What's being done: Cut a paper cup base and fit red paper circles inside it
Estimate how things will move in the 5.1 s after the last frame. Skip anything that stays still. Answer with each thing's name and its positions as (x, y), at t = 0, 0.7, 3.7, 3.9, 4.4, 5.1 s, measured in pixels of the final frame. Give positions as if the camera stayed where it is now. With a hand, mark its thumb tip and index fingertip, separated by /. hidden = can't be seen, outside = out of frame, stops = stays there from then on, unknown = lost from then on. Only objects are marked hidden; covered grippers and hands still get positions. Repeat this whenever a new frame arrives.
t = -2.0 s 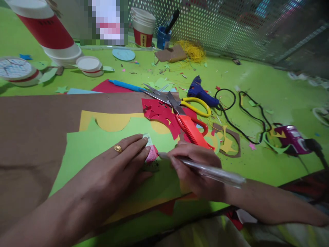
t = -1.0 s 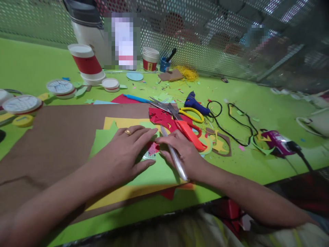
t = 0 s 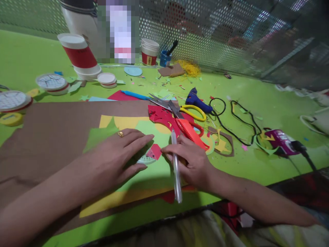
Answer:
clear silver pen: (176, 166) (178, 168) (190, 164) (187, 158) (180, 165) (184, 168)
clear plastic protractor: (147, 155) (145, 154) (170, 167) (163, 158) (161, 158) (160, 159)
small red paper pentagon: (155, 152) (156, 152) (164, 155) (159, 151) stops
left hand: (147, 163)/(153, 140) (144, 160)/(151, 142) (155, 176)/(171, 164) (151, 164)/(155, 144) (155, 172)/(154, 147) (159, 170)/(158, 153)
right hand: (170, 156)/(163, 155) (171, 157)/(163, 156) (171, 160)/(174, 151) (170, 156)/(173, 147) (166, 160)/(167, 153) (170, 153)/(167, 155)

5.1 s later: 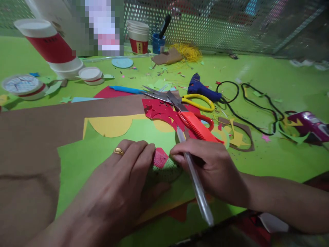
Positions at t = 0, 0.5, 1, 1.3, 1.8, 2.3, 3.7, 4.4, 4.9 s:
clear silver pen: (194, 176) (198, 177) (198, 173) (199, 172) (196, 177) (198, 172) (203, 166) (207, 156) (211, 170)
clear plastic protractor: (162, 166) (162, 163) (161, 162) (161, 159) stops
left hand: (162, 180)/(159, 158) (160, 179)/(153, 164) (161, 177)/(152, 156) (161, 175)/(154, 158) (159, 173)/(154, 154) (159, 171)/(155, 154) (152, 168)/(158, 146) (150, 173)/(157, 163) (160, 176)/(159, 155)
right hand: (175, 157)/(171, 160) (176, 155)/(171, 158) (178, 154)/(172, 158) (179, 152)/(173, 159) (179, 155)/(171, 160) (177, 154)/(172, 158) (176, 155)/(160, 151) (180, 148)/(168, 141) (182, 156)/(170, 154)

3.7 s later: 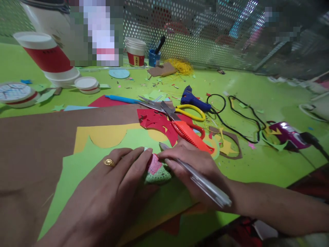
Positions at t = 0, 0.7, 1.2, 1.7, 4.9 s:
clear silver pen: (195, 176) (199, 166) (202, 180) (205, 177) (200, 186)
left hand: (146, 179)/(153, 156) (144, 184)/(151, 174) (154, 187)/(153, 165) unknown
right hand: (170, 165)/(154, 162) (173, 158)/(162, 151) (176, 165)/(164, 164) (176, 163)/(165, 165) (174, 166)/(162, 165)

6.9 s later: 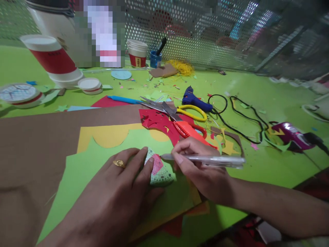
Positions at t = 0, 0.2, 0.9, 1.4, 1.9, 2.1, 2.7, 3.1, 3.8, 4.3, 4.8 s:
clear silver pen: (203, 160) (202, 162) (203, 165) (203, 166) (205, 160) (204, 161) (203, 165) (203, 165) (204, 166) (209, 165) (212, 158)
right hand: (173, 157)/(173, 159) (174, 159)/(172, 162) (173, 161)/(172, 162) (174, 162)/(172, 164) (176, 159)/(174, 162) (176, 159)/(174, 162) (174, 160)/(172, 164) (174, 161)/(172, 163) (175, 163)/(173, 163) (178, 164)/(181, 169) (180, 153)/(175, 150)

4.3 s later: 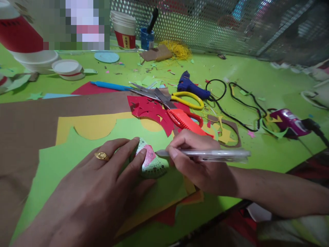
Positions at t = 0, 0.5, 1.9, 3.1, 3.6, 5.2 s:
clear silver pen: (203, 155) (206, 147) (192, 161) (191, 170) (190, 171) (187, 169)
clear plastic protractor: (151, 161) (144, 164) hidden hidden (134, 174) hidden
small red paper pentagon: (149, 155) (149, 155) (149, 155) (139, 158) stops
left hand: (147, 176)/(150, 156) (143, 175)/(146, 145) unknown
right hand: (169, 155)/(172, 160) (171, 143)/(166, 140) (165, 150)/(154, 146) (166, 154)/(152, 154) stops

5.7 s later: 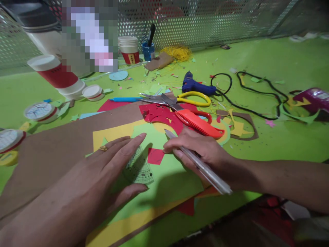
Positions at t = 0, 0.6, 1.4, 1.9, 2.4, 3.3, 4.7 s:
clear silver pen: (198, 163) (198, 163) (196, 163) (194, 175) (204, 164) (196, 171) (197, 168)
right hand: (178, 151)/(164, 152) (177, 151)/(164, 153) (178, 153)/(164, 152) (172, 169)/(156, 166) (175, 154)/(165, 155) (172, 159)/(161, 162) (173, 156)/(160, 157)

